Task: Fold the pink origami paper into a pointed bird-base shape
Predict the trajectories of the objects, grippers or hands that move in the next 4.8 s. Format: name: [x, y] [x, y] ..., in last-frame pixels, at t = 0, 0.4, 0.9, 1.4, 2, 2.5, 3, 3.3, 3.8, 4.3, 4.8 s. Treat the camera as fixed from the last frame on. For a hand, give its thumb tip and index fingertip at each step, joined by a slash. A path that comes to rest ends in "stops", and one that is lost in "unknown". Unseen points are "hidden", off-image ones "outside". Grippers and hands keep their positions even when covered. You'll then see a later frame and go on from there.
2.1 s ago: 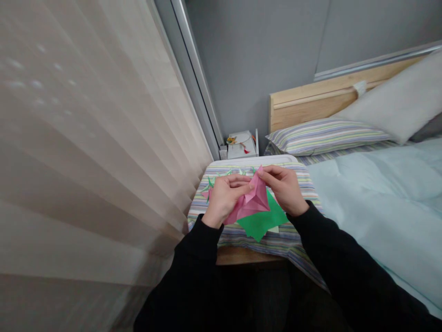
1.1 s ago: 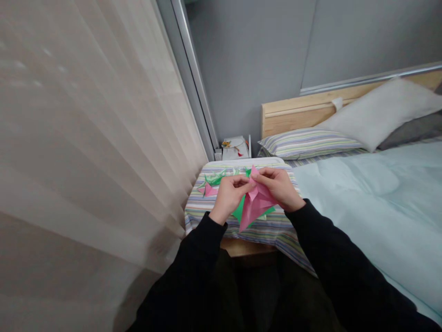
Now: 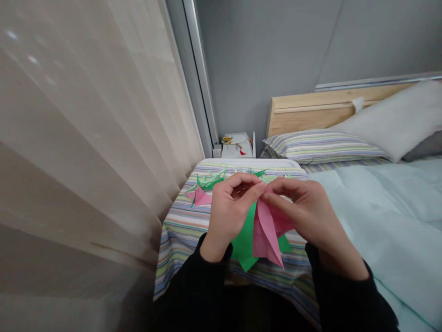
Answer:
pink partly folded origami paper: [269, 226] [267, 240] [266, 240] [274, 246] [264, 241] [262, 232] [263, 235] [263, 239] [261, 232] [262, 220] [263, 221]
stack of origami sheets with green top: [247, 234] [247, 234] [245, 230] [249, 220] [254, 196] stops
left hand: [267, 185]/[264, 188] [255, 182]/[250, 191] [245, 233]/[252, 217] [249, 260]/[257, 210] [257, 204]/[254, 206] [260, 202]/[257, 205] [256, 200]/[255, 203] [257, 203]/[255, 208] [255, 195]/[253, 202] [263, 207]/[257, 205] [261, 206]/[261, 206]
right hand: [259, 193]/[262, 202] [249, 199]/[255, 209] [255, 208]/[262, 217] [260, 208]/[270, 217] [254, 212]/[262, 218] [250, 209]/[253, 216] [250, 210]/[253, 218] [248, 212]/[253, 220] [253, 216]/[262, 225] [258, 209]/[264, 215] [258, 209]/[266, 216]

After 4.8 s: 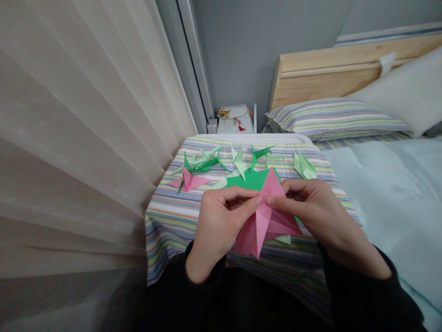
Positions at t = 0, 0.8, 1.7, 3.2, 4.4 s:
pink partly folded origami paper: [268, 218] [277, 240] [269, 234] [257, 225] [267, 220]
left hand: [265, 197]/[265, 196] [282, 224]/[268, 208] [270, 208]/[264, 207] [245, 182]/[240, 194] [258, 186]/[250, 204]
right hand: [261, 202]/[271, 210] [266, 200]/[272, 212] [258, 206]/[263, 216] [267, 208]/[256, 215] [258, 210]/[257, 217]

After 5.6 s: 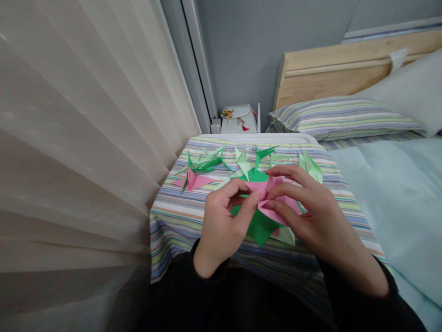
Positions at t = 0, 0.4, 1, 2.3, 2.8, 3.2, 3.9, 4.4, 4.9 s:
pink partly folded origami paper: [273, 199] [270, 227] [289, 244] [275, 242] [274, 242] [278, 241] [290, 241] [303, 263] [296, 257]
left hand: [260, 193]/[257, 203] [260, 194]/[261, 194] [264, 195]/[267, 192] [259, 193]/[264, 191] [265, 192]/[260, 187] [268, 194]/[265, 190] [259, 192]/[270, 186] [268, 207]/[277, 199] [277, 209]/[267, 195]
right hand: [270, 198]/[267, 204] [264, 211]/[259, 217] [271, 199]/[268, 210] [267, 201]/[265, 208] [269, 200]/[266, 203] [272, 197]/[271, 207] [273, 198]/[273, 205] [273, 208]/[274, 218] [266, 210]/[268, 213]

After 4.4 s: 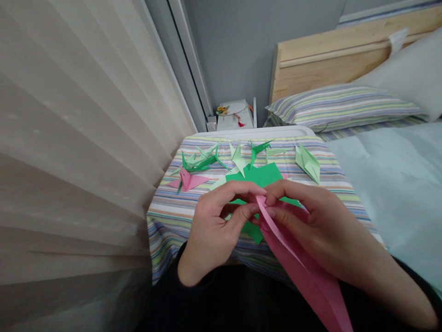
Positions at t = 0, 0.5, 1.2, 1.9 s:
pink partly folded origami paper: [298, 260] [291, 254] [281, 235] [252, 330]
left hand: [260, 204]/[267, 196] [269, 206]/[258, 193] [263, 193]/[264, 182] [260, 180]/[266, 178]
right hand: [266, 206]/[267, 216] [257, 209]/[260, 211] [262, 185]/[258, 183] [252, 181]/[252, 182]

